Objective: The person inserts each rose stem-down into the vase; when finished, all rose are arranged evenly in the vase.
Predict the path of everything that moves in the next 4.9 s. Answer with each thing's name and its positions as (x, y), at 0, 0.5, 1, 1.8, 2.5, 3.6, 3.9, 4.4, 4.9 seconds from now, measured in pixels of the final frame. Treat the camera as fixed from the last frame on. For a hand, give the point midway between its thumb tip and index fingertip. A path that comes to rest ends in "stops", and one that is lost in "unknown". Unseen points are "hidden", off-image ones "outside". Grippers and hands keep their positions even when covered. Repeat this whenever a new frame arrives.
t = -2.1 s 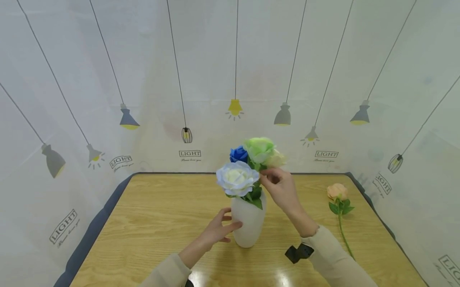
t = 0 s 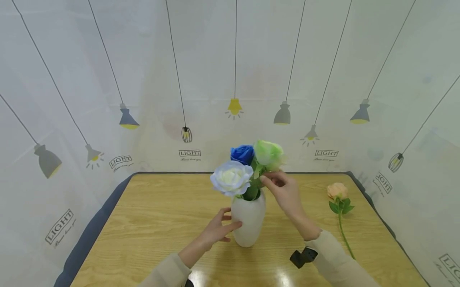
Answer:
peach rose: (338, 192) (338, 192) (338, 192) (338, 192) (336, 192) (340, 194) (335, 186) (337, 164) (335, 148)
right hand: (262, 176) (298, 172) (318, 188) (340, 214) (338, 225) (335, 223) (323, 211) (314, 197) (304, 185)

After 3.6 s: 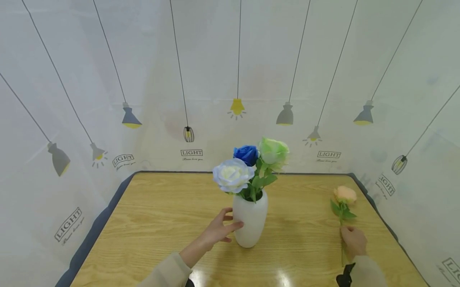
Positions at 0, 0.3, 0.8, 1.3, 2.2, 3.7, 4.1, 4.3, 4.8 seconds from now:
peach rose: (344, 196) (339, 188) (341, 165) (343, 150) (349, 124) (271, 133) (265, 127) (255, 136) (255, 138)
right hand: (337, 224) (325, 213) (316, 199) (307, 186) (286, 176) (257, 191) (255, 188) (253, 193) (260, 181)

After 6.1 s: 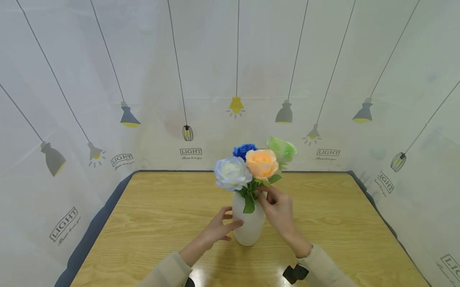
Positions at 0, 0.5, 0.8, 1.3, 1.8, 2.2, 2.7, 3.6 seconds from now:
peach rose: (262, 164) (265, 172) (266, 172) (264, 169) (269, 172) (268, 172) (268, 171) (263, 172)
right hand: (256, 189) (256, 195) (261, 191) (261, 185) (262, 190) (264, 196) (262, 189) (259, 194)

